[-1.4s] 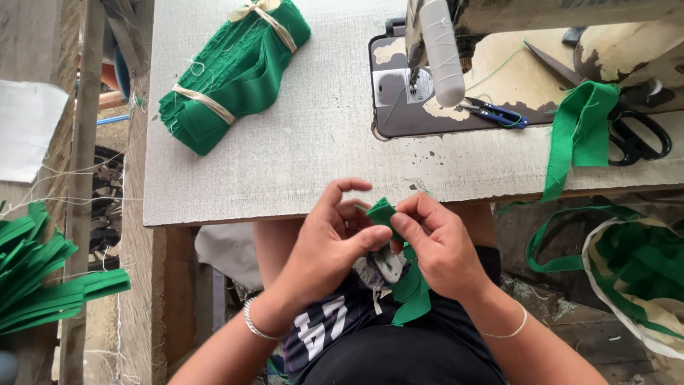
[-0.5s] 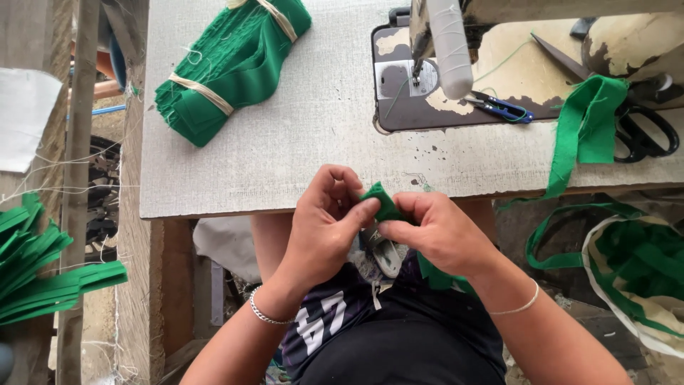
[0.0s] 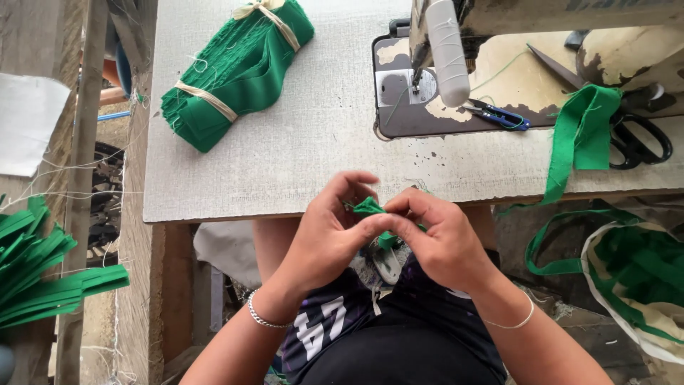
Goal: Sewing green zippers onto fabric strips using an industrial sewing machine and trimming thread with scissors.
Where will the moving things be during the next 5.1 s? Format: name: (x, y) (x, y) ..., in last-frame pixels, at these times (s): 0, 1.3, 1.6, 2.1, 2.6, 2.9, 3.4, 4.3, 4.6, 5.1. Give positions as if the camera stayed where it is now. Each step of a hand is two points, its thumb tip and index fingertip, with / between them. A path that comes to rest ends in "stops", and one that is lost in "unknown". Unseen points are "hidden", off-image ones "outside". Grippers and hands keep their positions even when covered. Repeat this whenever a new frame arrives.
green zipper fabric strip: (376, 214) (382, 212) (382, 204) (345, 153) (315, 112) (325, 120) (313, 134) stops
left hand: (390, 221)/(375, 184) (391, 225)/(381, 193) (383, 220)/(378, 196) (290, 102)/(318, 82) (388, 178)/(391, 167) (390, 182)/(380, 183) (390, 177)/(389, 171) (393, 164)/(390, 154) (398, 168)/(395, 154) (392, 166)/(391, 163)
right hand: (383, 218)/(375, 216) (400, 211)/(395, 212) (388, 212)/(383, 207) (337, 82)/(349, 64) (408, 160)/(389, 170) (403, 180)/(395, 158) (398, 178)/(395, 174) (418, 164)/(425, 159) (397, 164)/(403, 152) (398, 166)/(398, 145)

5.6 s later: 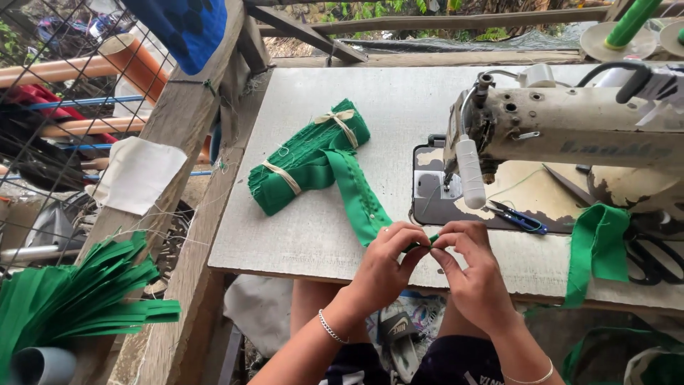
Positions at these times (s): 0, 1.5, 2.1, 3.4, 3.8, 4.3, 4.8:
green zipper fabric strip: (366, 209) (366, 215) (365, 215) (372, 221) (375, 220) (372, 219) (371, 228)
left hand: (425, 247)/(426, 244) (429, 259)/(421, 262) (426, 260)/(422, 264) (426, 251)/(422, 245) (425, 255)/(424, 250) (421, 257)/(425, 254) (422, 274)/(424, 275)
right hand: (436, 251)/(435, 250) (435, 261)/(428, 264) (431, 260)/(432, 260) (432, 249)/(432, 244) (431, 249)/(427, 246) (431, 251)/(425, 246) (438, 264)/(433, 269)

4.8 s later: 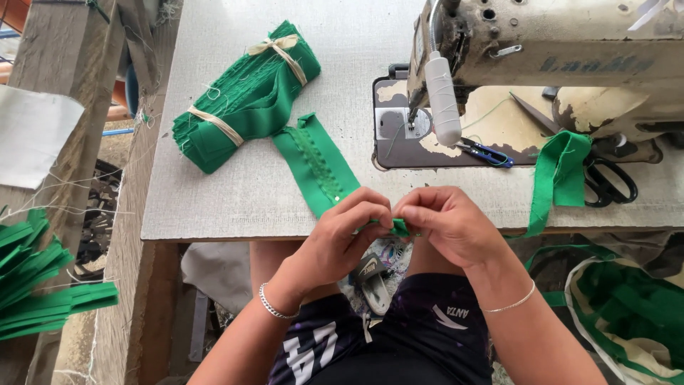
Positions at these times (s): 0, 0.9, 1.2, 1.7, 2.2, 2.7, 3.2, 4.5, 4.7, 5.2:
green zipper fabric strip: (327, 180) (319, 177) (319, 177) (325, 178) (329, 185) (329, 186) (324, 189) (325, 191) stops
blue thread snips: (485, 153) (485, 153) (485, 153) (485, 153) (485, 153) (485, 153) (485, 153) (430, 239) (433, 236) (413, 240)
left hand: (388, 226)/(389, 227) (386, 225)/(384, 224) (387, 223)/(382, 220) (387, 227)/(383, 225) (380, 224)/(374, 224) (384, 229)/(379, 227) (382, 227)/(377, 226) (385, 227)/(379, 224) (388, 229)/(384, 225) (384, 227)/(376, 229)
right hand: (404, 211)/(399, 217) (392, 222)/(388, 225) (396, 223)/(386, 224) (392, 224)/(384, 221) (390, 237)/(411, 229) (398, 233)/(410, 230) (389, 232)/(390, 234) (417, 237)/(406, 229) (419, 234)/(414, 224) (424, 239)/(415, 232)

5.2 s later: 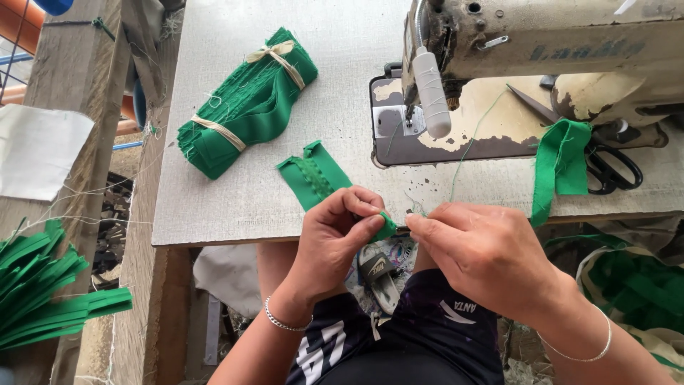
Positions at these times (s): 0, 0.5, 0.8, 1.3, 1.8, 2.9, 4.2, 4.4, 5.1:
green zipper fabric strip: (323, 189) (324, 192) (324, 197) (320, 194) (319, 192) (295, 167) (317, 151) (313, 162) (322, 182)
blue thread snips: (406, 229) (411, 231) (414, 232) (418, 234) hidden (495, 129) stops
left hand: (381, 219)/(373, 221) (393, 226)/(381, 233) (401, 242)/(389, 244) (394, 234)/(390, 231) (383, 225)/(377, 224) (396, 153)/(388, 148) (396, 184)/(414, 143) (404, 191)/(402, 182) (381, 220)/(380, 215)
right hand: (420, 229)/(411, 223) (416, 239)/(432, 251) (417, 258)/(437, 252) (419, 246)/(414, 240) (387, 241)/(390, 237) (407, 218)/(397, 188) (409, 177)/(411, 180) (412, 187)/(411, 184) (399, 231)/(397, 218)

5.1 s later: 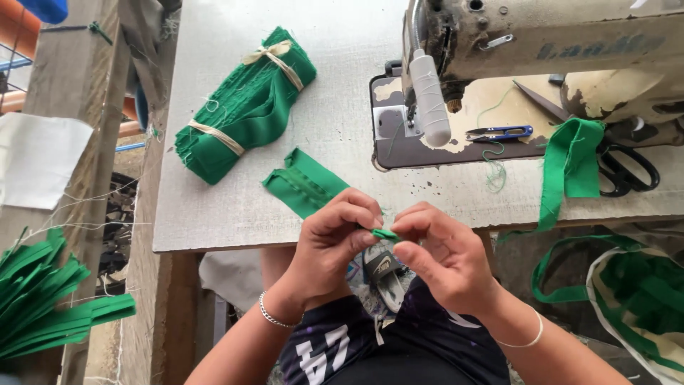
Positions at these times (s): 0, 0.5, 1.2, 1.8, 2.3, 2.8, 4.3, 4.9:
green zipper fabric strip: (316, 195) (304, 202) (294, 208) (295, 211) (301, 217) (300, 219) (293, 232) (305, 154)
blue thread snips: (500, 133) (500, 133) (428, 211) (386, 245) (388, 247) (390, 249) (484, 148) (484, 148)
left hand: (379, 233)/(377, 228) (365, 223)/(370, 222) (363, 228)/(364, 227) (368, 236)/(369, 229) (384, 245)/(383, 244) (375, 248)/(377, 242) (362, 224)/(365, 223) (380, 188)/(383, 198)
right hand: (397, 245)/(395, 231) (428, 178)/(428, 161) (444, 210)/(419, 191) (393, 252)/(387, 228) (396, 258)/(399, 263) (400, 260)/(398, 259) (384, 228)/(375, 235) (412, 157)/(413, 161)

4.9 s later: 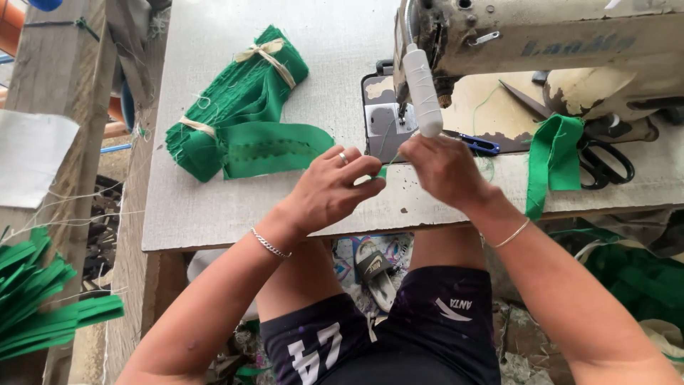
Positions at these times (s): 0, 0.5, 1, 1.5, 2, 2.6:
green zipper fabric strip: (299, 147) (301, 148) (292, 156) (318, 127) (331, 122) (336, 110)
left hand: (375, 178)/(378, 189) (388, 184)/(379, 193) (381, 213)/(376, 202) (373, 192)/(379, 187) (392, 175)/(385, 176) (390, 155)/(384, 159)
right hand: (404, 151)/(405, 154) (395, 187)/(392, 172) (391, 202)/(396, 199) (390, 221)/(397, 180) (391, 212)/(398, 170) (399, 176)/(401, 155)

